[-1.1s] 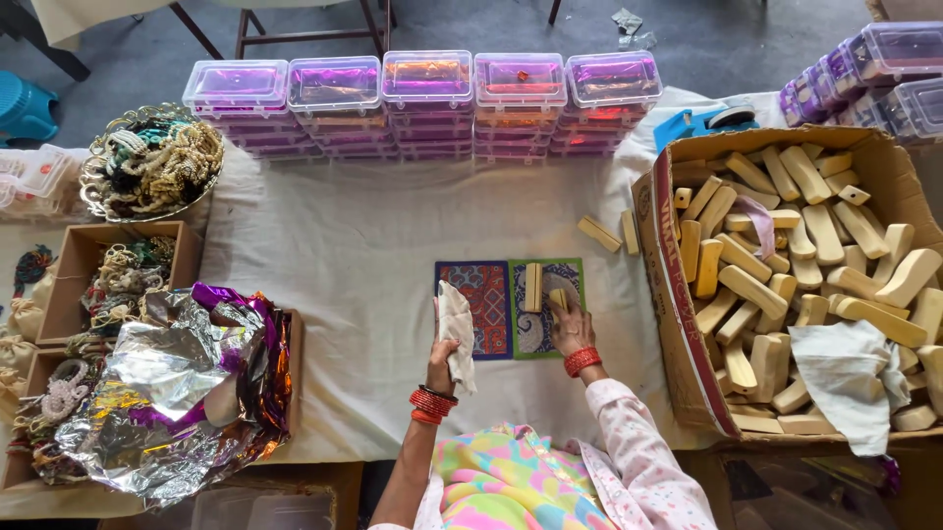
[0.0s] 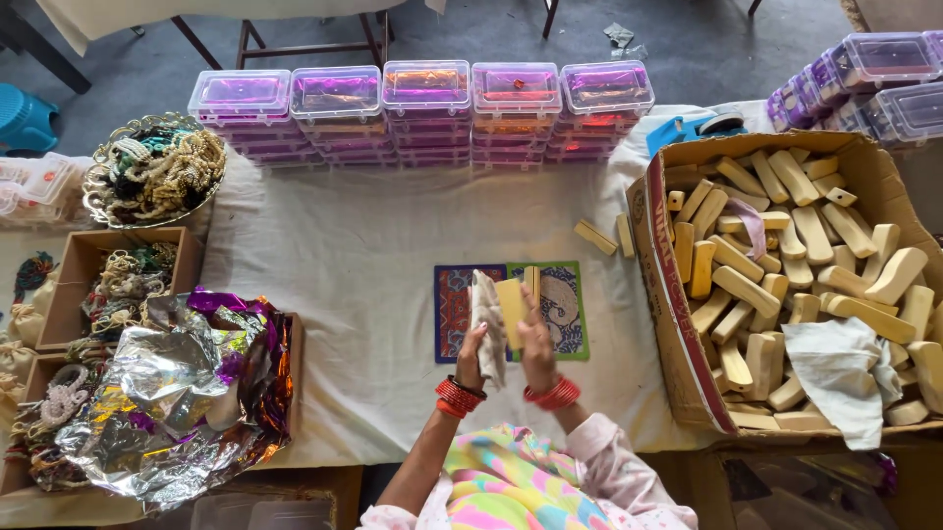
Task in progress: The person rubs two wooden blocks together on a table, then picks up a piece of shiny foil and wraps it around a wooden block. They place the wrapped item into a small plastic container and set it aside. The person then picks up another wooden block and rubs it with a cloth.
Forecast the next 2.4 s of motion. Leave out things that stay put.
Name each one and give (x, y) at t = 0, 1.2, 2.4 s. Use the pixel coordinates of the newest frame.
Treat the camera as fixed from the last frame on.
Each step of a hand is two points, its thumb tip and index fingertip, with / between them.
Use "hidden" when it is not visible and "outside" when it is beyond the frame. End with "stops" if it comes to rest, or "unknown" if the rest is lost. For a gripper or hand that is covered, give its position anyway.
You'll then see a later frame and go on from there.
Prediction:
small white cloth: (486, 317) (498, 291) (534, 333)
light wooden block: (511, 311) (511, 317) (545, 274)
left hand: (478, 330)/(486, 312) (496, 320)/(513, 305) (534, 349)/(531, 310)
right hand: (522, 323)/(526, 283) (514, 343)/(525, 307) (542, 290)/(558, 257)

